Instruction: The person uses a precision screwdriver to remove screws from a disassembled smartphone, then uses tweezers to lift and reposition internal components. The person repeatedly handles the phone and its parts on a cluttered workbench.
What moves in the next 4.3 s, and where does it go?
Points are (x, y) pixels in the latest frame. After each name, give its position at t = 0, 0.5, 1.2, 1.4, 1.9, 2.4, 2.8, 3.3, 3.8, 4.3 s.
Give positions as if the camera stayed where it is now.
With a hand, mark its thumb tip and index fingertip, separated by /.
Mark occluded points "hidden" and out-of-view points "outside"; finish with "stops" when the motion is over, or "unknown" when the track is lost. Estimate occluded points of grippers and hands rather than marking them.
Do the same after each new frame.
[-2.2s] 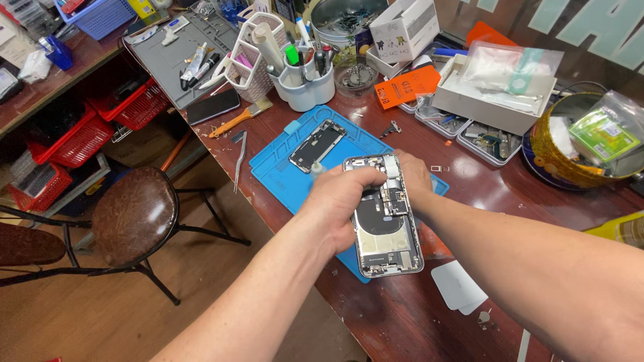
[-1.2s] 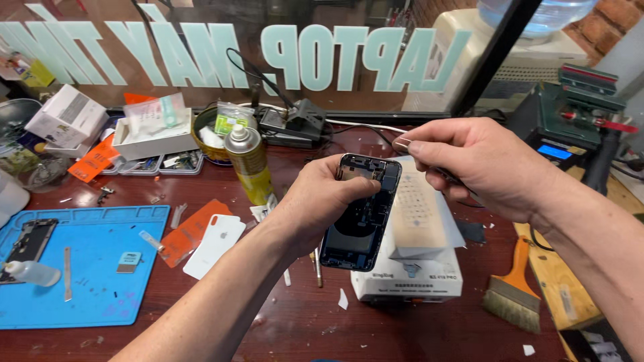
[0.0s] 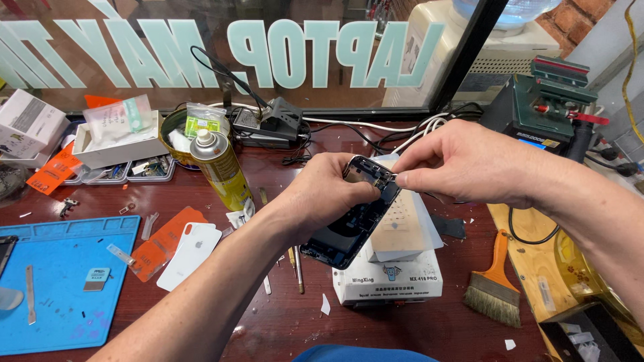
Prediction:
opened smartphone chassis: (351, 213) (354, 214) (356, 217) (357, 217) (361, 223) (358, 220) (356, 220) (363, 224) stops
left hand: (377, 194)/(377, 190) (381, 195)/(378, 193) (385, 196)/(381, 192) (387, 196)/(382, 194) (383, 185)/(388, 189) (389, 185)/(387, 188) (387, 182)/(384, 185) (382, 185)/(388, 188) (385, 185)/(388, 186) (387, 182)/(390, 182)
right hand: (394, 183)/(388, 186) (398, 186)/(392, 178) (400, 186)/(398, 188) (399, 187)/(397, 187) (398, 183)/(397, 181) (406, 190)/(401, 195) (394, 191)/(396, 189) (401, 188)/(404, 193) (403, 189)/(406, 187) (403, 182)/(406, 186)

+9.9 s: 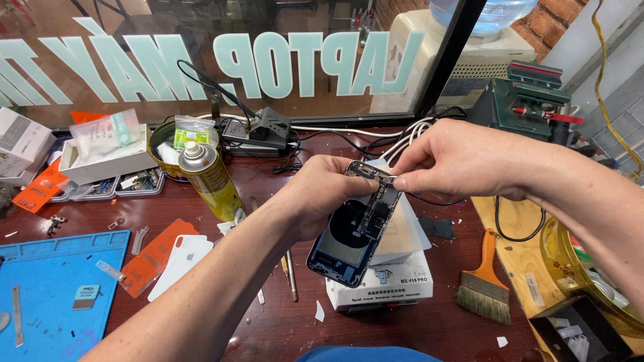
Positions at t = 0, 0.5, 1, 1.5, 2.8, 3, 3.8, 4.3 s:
opened smartphone chassis: (354, 224) (353, 223) (355, 223) (355, 224) (354, 220) (352, 220) (365, 219) (371, 216)
left hand: (377, 186)/(382, 186) (377, 186)/(380, 186) (376, 184)/(379, 184) (377, 185)/(379, 185) (374, 181)/(378, 182) (375, 183)/(378, 185) (376, 174)/(380, 175) (384, 174)/(387, 172)
right hand: (391, 185)/(391, 192) (387, 186)/(391, 190) (390, 186)/(392, 185) (388, 187)/(391, 180) (389, 182)/(387, 184) (391, 186)/(391, 186) (397, 172)/(387, 169) (396, 168)/(393, 167)

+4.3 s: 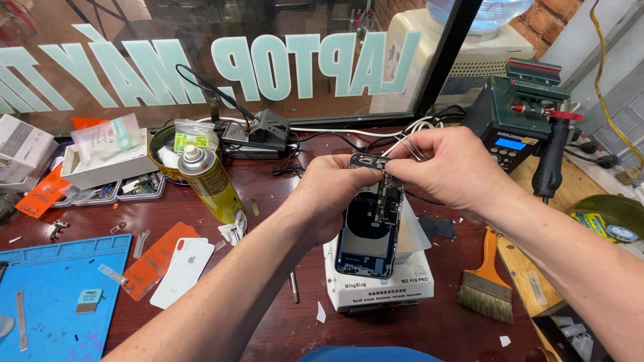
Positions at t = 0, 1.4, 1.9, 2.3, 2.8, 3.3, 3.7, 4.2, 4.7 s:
opened smartphone chassis: (369, 216) (386, 199) (381, 198) stops
metal tweezers: (423, 161) (417, 188) (418, 181) (315, 193) (226, 231) (201, 232) (209, 225) (371, 194) (417, 162)
left hand: (382, 174)/(384, 172) (359, 190)/(344, 181) (344, 220)/(342, 215) (292, 219)/(292, 220) (116, 257)/(119, 256) (100, 253)/(100, 253) (120, 235)/(119, 236) (303, 191)/(306, 191) (366, 159)/(364, 153)
right hand: (393, 167)/(390, 167) (396, 189)/(398, 193) (394, 181)/(404, 177) (304, 206)/(304, 199) (209, 238)/(215, 235) (186, 239)/(190, 241) (195, 232)/(199, 231) (350, 195)/(349, 191) (398, 166)/(395, 161)

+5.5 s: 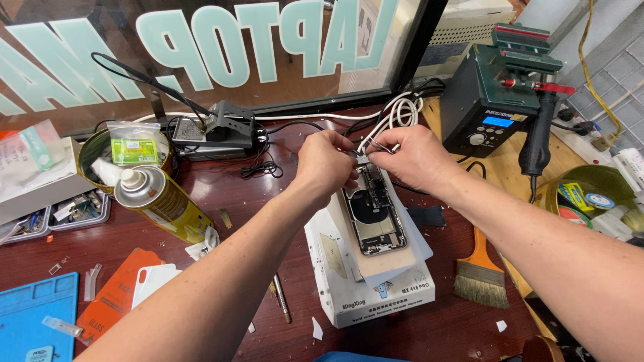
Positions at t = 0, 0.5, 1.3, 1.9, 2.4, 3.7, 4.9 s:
metal tweezers: (387, 152) (384, 157) (377, 164) (377, 159) (381, 158) stops
left hand: (354, 160)/(352, 151) (347, 167)/(352, 152) (352, 168)/(356, 158) (356, 171)/(354, 158) (349, 172)/(343, 152) (348, 166)/(350, 157) (352, 173)/(354, 167)
right hand: (370, 156)/(369, 152) (370, 168)/(363, 155) (367, 173)/(365, 169) (368, 169)/(364, 166) (364, 170)/(369, 167) (365, 169)/(372, 169) (367, 171)/(376, 170)

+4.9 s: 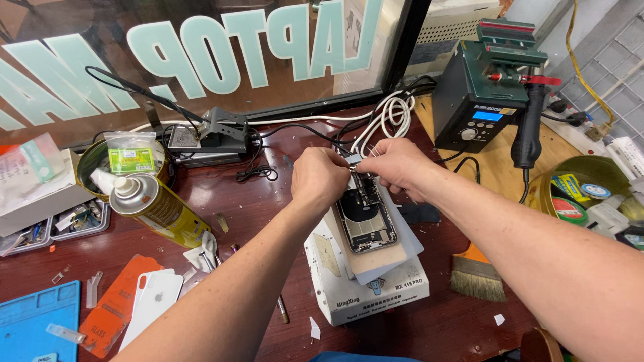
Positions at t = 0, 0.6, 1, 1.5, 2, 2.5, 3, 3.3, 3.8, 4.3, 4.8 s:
metal tweezers: (377, 156) (377, 156) (377, 156) (370, 156) (372, 158) (388, 179) (372, 155) (406, 177) (412, 190) (435, 217) (378, 231)
left hand: (345, 172)/(347, 165) (349, 172)/(348, 165) (347, 173)/(349, 165) (346, 174)/(349, 165) (347, 174)/(351, 166) (345, 175)/(349, 167) (346, 176)/(349, 166) (343, 178)/(350, 165) (347, 188)/(359, 179) (323, 214)/(327, 202) (386, 248)/(381, 244)
right hand: (359, 169)/(369, 168) (358, 169)/(368, 165) (359, 168)/(368, 166) (358, 167)/(364, 166) (359, 169)/(367, 165) (358, 170)/(366, 167) (357, 168)/(369, 169) (376, 162)/(378, 167) (386, 180)/(386, 186) (415, 202)/(411, 198) (369, 215)/(363, 207)

